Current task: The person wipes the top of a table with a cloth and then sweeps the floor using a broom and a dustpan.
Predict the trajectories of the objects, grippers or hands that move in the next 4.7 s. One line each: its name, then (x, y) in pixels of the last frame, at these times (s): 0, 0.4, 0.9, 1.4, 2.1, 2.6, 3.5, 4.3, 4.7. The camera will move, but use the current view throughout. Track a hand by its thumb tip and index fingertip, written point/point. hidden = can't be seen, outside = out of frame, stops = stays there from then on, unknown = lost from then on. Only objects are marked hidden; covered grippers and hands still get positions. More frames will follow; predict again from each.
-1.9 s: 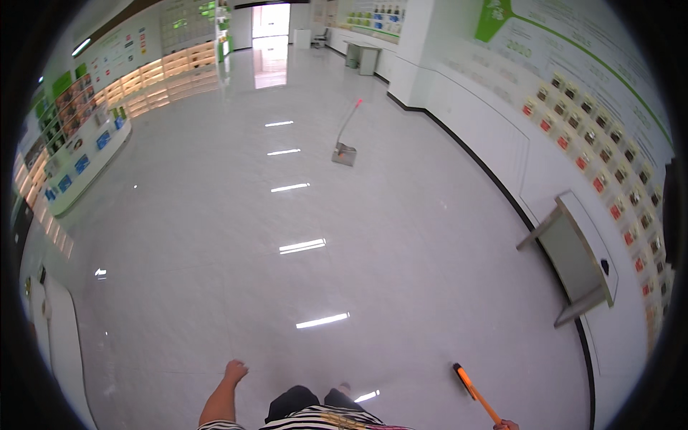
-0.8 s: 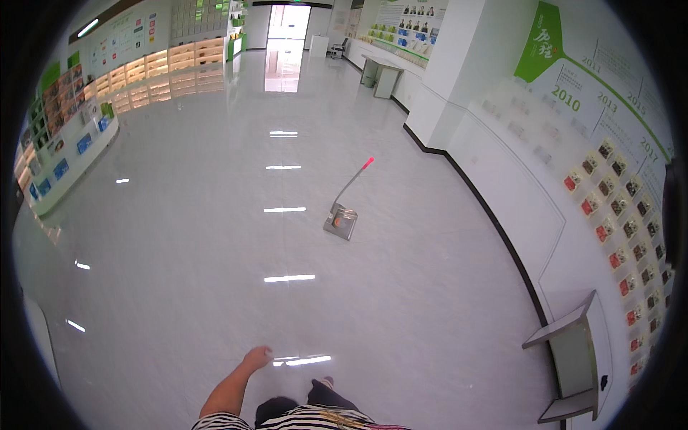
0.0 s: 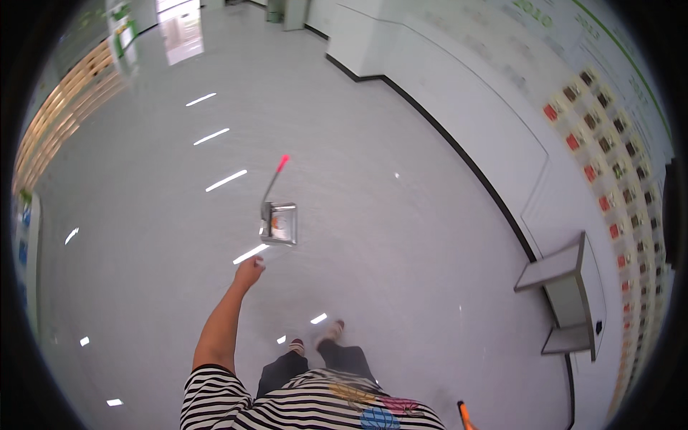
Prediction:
orange broom: (466, 415) (466, 424) outside outside outside outside outside outside outside
metal dustpan with pink-tipped handle: (278, 221) (278, 221) (286, 219) (306, 218) (430, 263) (466, 330) (485, 414) outside outside
left hand: (261, 270)/(258, 263) (261, 199)/(257, 184) (259, 190)/(263, 176) (307, 189)/(303, 185) (443, 235)/(438, 233) (496, 314)/(493, 311) (523, 403)/(522, 402) outside outside
right hand: (483, 399)/(481, 402) (472, 429)/(468, 429) outside outside outside outside outside outside outside

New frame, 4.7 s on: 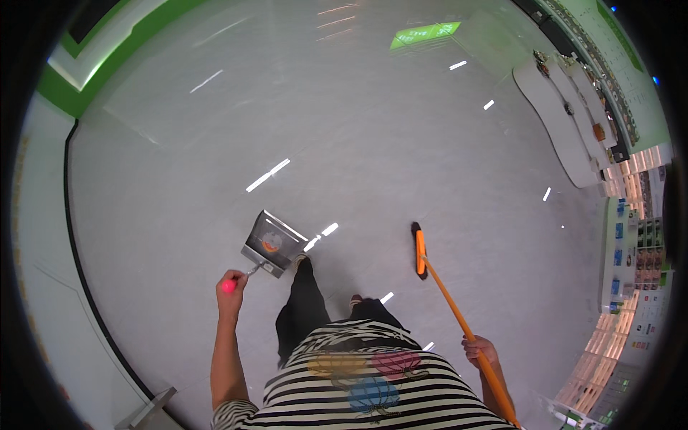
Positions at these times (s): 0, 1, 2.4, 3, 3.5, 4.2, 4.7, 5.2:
orange broom: (455, 310) (453, 282) (411, 351) (268, 347) (359, 370) (307, 362) (245, 317) (285, 365)
metal dustpan with pink-tipped handle: (272, 245) (290, 204) (278, 221) (283, 228) (280, 225) (249, 214) (234, 206) (242, 207)
left hand: (245, 276)/(243, 278) (257, 222)/(253, 222) (256, 230)/(255, 225) (274, 232)/(276, 228) (279, 229)/(280, 225) (228, 208)/(229, 204) (213, 199)/(215, 193) (197, 207)/(199, 192)
right hand: (471, 343)/(468, 338) (477, 334)/(473, 315) (397, 388)/(412, 372) outside/(280, 413) (335, 416)/(352, 399) (279, 429)/(300, 411) (242, 403)/(252, 382) (244, 427)/(266, 409)

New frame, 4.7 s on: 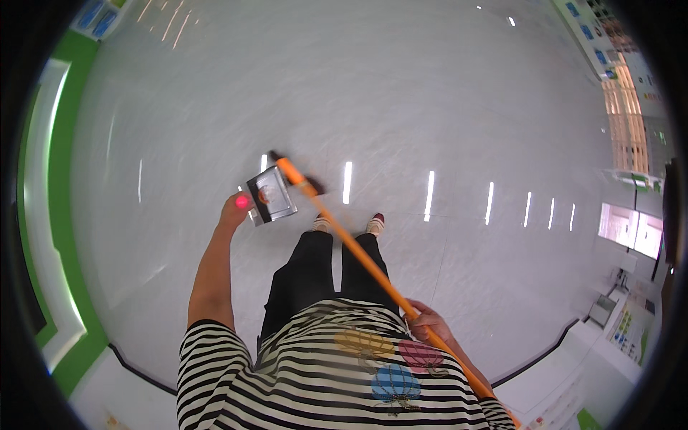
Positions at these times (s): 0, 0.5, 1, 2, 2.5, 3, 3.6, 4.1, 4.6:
orange broom: (363, 258) (425, 262) (491, 267) (525, 229) (549, 223) (553, 230) (539, 304) (546, 233) (515, 294)
left hand: (252, 205)/(248, 200) (241, 226)/(231, 215) (357, 180)/(356, 171) (507, 235)/(517, 245) (523, 189)/(523, 191) (533, 209)/(532, 218) (514, 303)/(510, 308) (529, 213)/(529, 216) (477, 265)/(475, 273)
right hand: (419, 323)/(410, 301) (437, 339)/(438, 310) (481, 289)/(485, 277) (531, 265)/(524, 259) (575, 274)/(577, 270) (571, 263)/(570, 263) (631, 326)/(625, 331) (560, 261)/(558, 265) (589, 340)/(582, 345)

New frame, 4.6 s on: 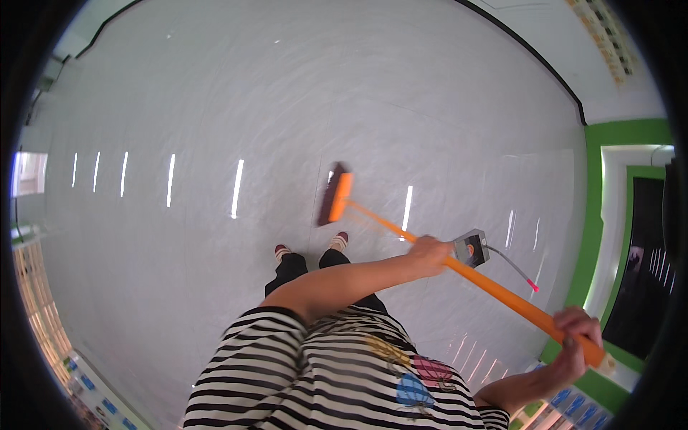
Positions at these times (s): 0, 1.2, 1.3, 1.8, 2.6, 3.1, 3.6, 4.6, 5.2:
orange broom: (443, 258) (392, 104) (431, 90) (365, 56) (507, 55) (342, 3) outside outside outside
left hand: (437, 262)/(441, 254) (396, 141)/(399, 135) (435, 133)/(438, 126) (355, 93)/(361, 86) (506, 98)/(509, 93) (324, 33)/(327, 30) (449, 26)/(452, 23) outside outside
right hand: (563, 339)/(567, 329) (541, 104)/(544, 99) (561, 76)/(568, 77) (507, 70)/(508, 69) (605, 49)/(606, 58) outside outside outside unknown

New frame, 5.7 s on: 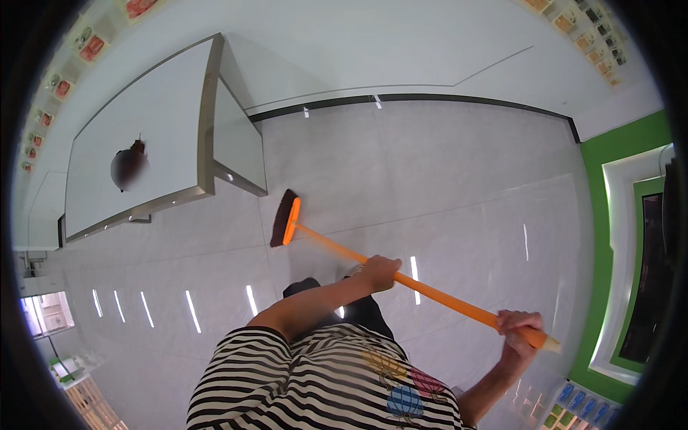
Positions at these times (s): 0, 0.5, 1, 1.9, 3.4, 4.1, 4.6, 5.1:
orange broom: (396, 276) (419, 175) (419, 123) (400, 153) (454, 148) (571, 207) (534, 181) (537, 223)
left hand: (390, 276)/(393, 271) (418, 191)/(424, 182) (416, 151)/(420, 149) (370, 167)/(375, 166) (410, 151)/(413, 151) (550, 237)/(553, 240) (502, 188)/(504, 188) (508, 229)/(512, 230)
right hand: (511, 335)/(520, 326) (568, 247)/(570, 244) (525, 136)/(528, 134) (467, 187)/(472, 184) (514, 163)/(515, 159) (630, 203)/(630, 209) (592, 237)/(590, 243) (583, 273)/(584, 274)

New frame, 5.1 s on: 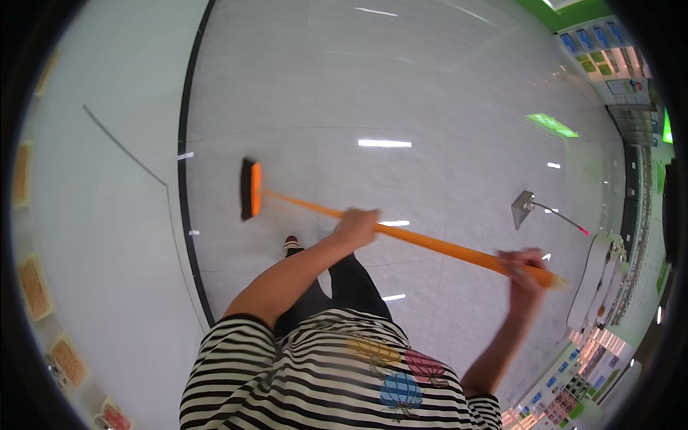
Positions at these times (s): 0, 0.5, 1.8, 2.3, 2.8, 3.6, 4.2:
orange broom: (382, 228) (512, 224) (351, 28) (284, 109) (358, 87) (288, 48) (201, 25)
left hand: (370, 229)/(374, 221) (507, 231)/(510, 227) (394, 63)/(400, 51) (307, 131)/(312, 114) (358, 128)/(361, 119) (294, 86)/(295, 80) (210, 70)/(211, 65)
right hand: (516, 268)/(520, 259) (605, 365)/(607, 361) unknown

